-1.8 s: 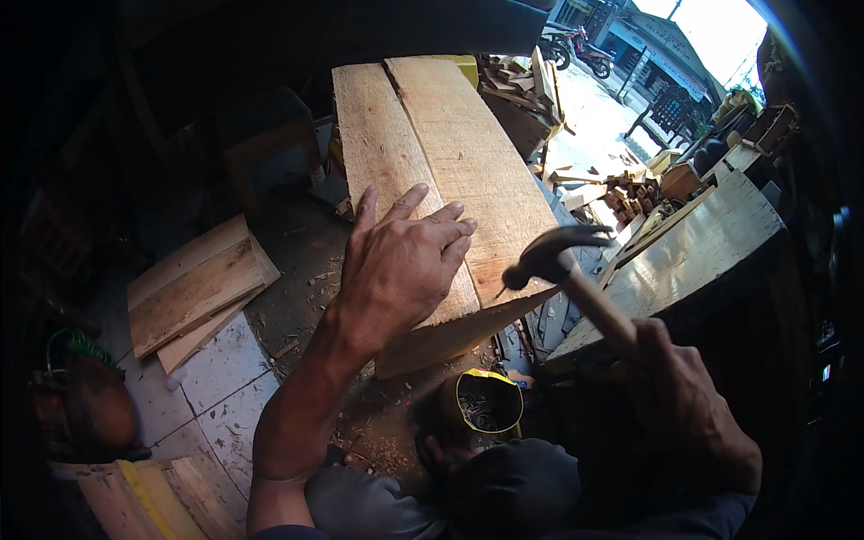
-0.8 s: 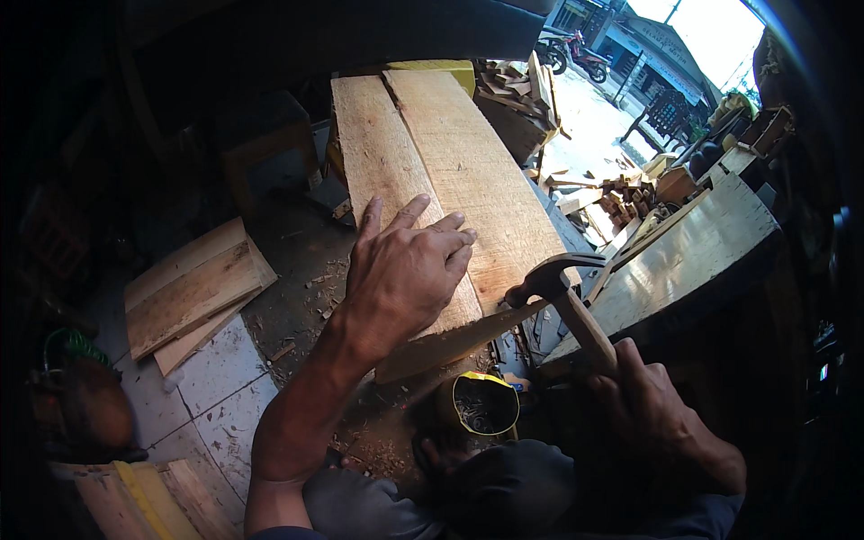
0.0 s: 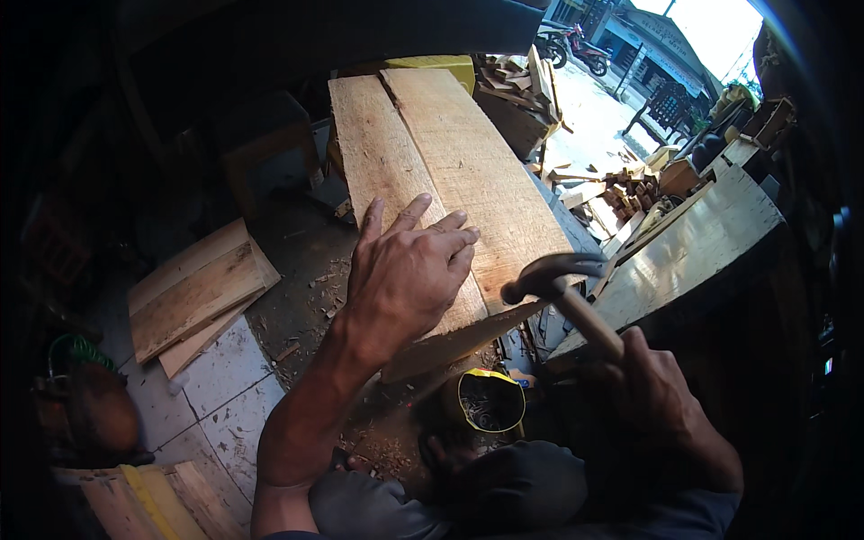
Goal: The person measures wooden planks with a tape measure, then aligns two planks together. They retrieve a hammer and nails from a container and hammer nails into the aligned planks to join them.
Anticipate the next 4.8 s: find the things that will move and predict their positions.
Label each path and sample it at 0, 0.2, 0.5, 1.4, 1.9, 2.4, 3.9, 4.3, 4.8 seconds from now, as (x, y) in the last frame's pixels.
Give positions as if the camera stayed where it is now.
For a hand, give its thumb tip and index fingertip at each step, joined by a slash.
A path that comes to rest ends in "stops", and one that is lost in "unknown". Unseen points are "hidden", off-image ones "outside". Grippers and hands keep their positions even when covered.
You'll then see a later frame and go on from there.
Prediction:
claw hammer with wooden handle: (578, 310) (646, 302) (634, 273) hidden hidden hidden hidden (597, 355) (637, 275)
steel nail: hidden hidden hidden hidden hidden hidden (464, 278) (470, 291) (470, 296)
left hand: (465, 252)/(465, 233) (470, 247)/(470, 227) (449, 249)/(447, 231) (436, 349)/(405, 284) (438, 349)/(388, 277) (443, 346)/(396, 283) (469, 303)/(457, 291) (472, 307)/(467, 299) (477, 305)/(473, 297)
right hand: (609, 364)/(626, 353) (603, 371)/(621, 360) (605, 347)/(623, 341) (543, 432)/(552, 423) (466, 391)/(468, 393) (453, 395)/(458, 391) (519, 462)/(532, 457) (588, 410)/(600, 383) (645, 365)/(668, 295)

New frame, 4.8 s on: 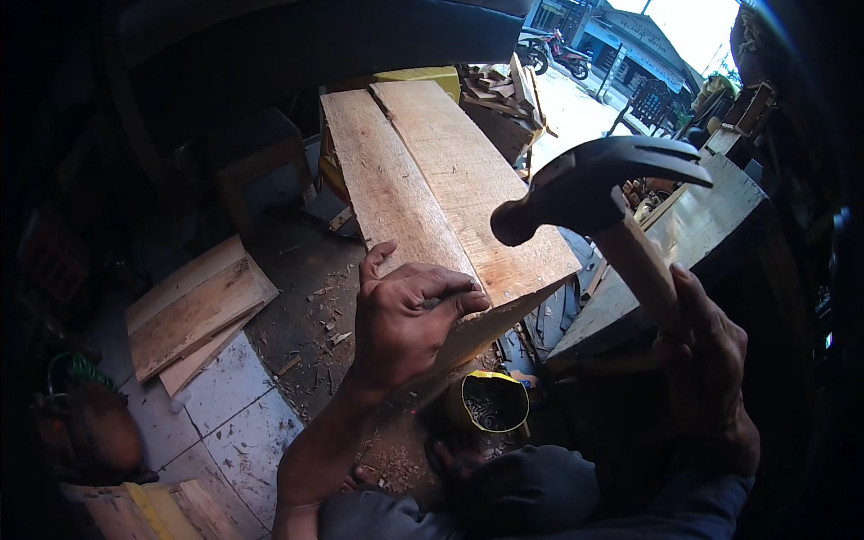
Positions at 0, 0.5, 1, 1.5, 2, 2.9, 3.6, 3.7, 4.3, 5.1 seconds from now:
claw hammer with wooden handle: (632, 254) (570, 292) (731, 164) (562, 298) (805, 215) (606, 297) (591, 378) (588, 394) hidden hidden
steel nail: (473, 288) (475, 295) (477, 305) stops
left hand: (479, 301)/(475, 294) (482, 311)/(474, 300) (419, 263)/(420, 235) (423, 267)/(424, 236) (426, 262)/(430, 234) (436, 266)/(437, 243) (372, 297)/(374, 261) (351, 304)/(350, 266) (436, 345)/(400, 273) (472, 406)/(453, 376)
right hand: (650, 343)/(663, 267) (637, 352)/(626, 281) (705, 322)/(709, 235) (632, 369)/(632, 296) (691, 334)/(697, 277) (623, 370)/(635, 350) (588, 406)/(594, 406) (582, 421)/(585, 424) (496, 401)/(495, 396) (528, 370)/(519, 373)

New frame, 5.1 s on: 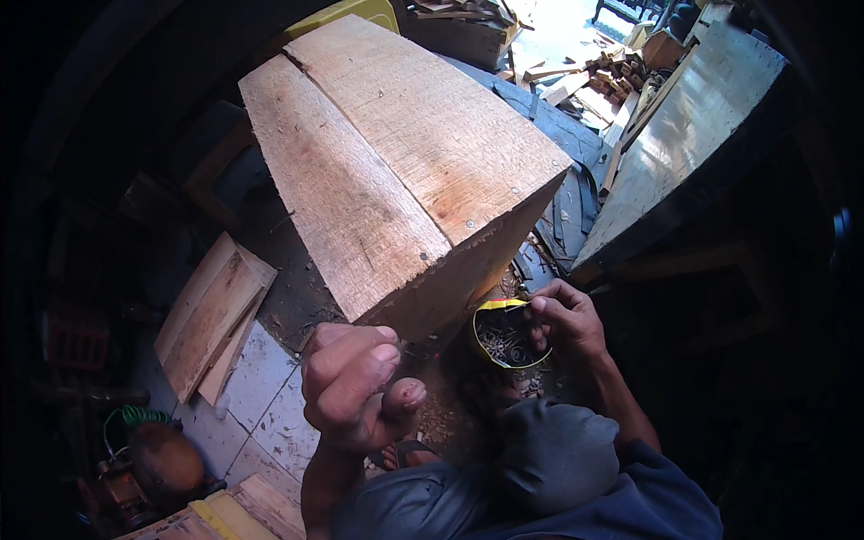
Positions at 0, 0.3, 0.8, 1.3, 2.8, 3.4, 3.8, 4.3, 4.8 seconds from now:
claw hammer with wooden handle: hidden hidden hidden hidden (577, 180) (514, 261) (539, 218) (523, 272) (706, 103)
steel nail: (529, 305) (490, 362) (320, 265) (368, 250) (391, 282) stops
left hand: (419, 389)/(387, 358) (522, 373)/(500, 335) (359, 275)/(342, 267) (386, 270)/(368, 262) (362, 276)/(361, 246) (363, 173)/(359, 142) (357, 176)/(355, 148) (365, 172)/(364, 144) (346, 181)/(342, 150)
right hand: (534, 299)/(526, 303) (525, 334)/(501, 342) (567, 410)/(568, 414) (587, 404)/(590, 402) (651, 308)/(640, 205) (600, 342)/(575, 268) (627, 313)/(610, 221) (617, 329)/(610, 253) (605, 308)/(606, 228)

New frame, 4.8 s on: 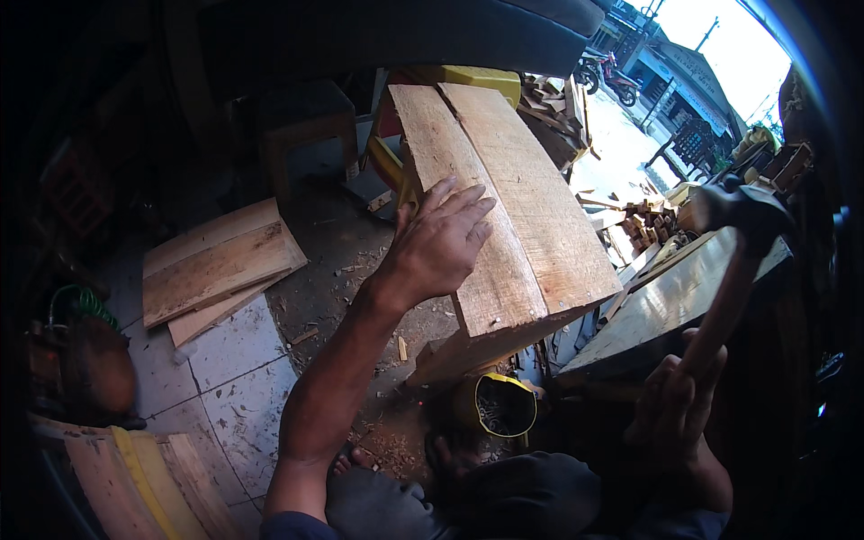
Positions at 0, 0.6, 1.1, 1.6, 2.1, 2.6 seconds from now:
claw hammer with wooden handle: (733, 286) (584, 349) (623, 394) hidden hidden hidden
joined wooden plank panel: (497, 200) (497, 200) (521, 200) (545, 226) (514, 227) (486, 197)
left hand: (483, 228)/(484, 202) (499, 229)/(498, 205) (499, 241)/(466, 210) (496, 316)/(476, 249) (396, 174)/(388, 205) (431, 92)/(399, 107)
right hand: (636, 388)/(653, 340) (621, 411)/(633, 368) (606, 425)/(602, 430) (612, 391)/(614, 381) (685, 131)/(688, 128) (686, 247)/(675, 241)

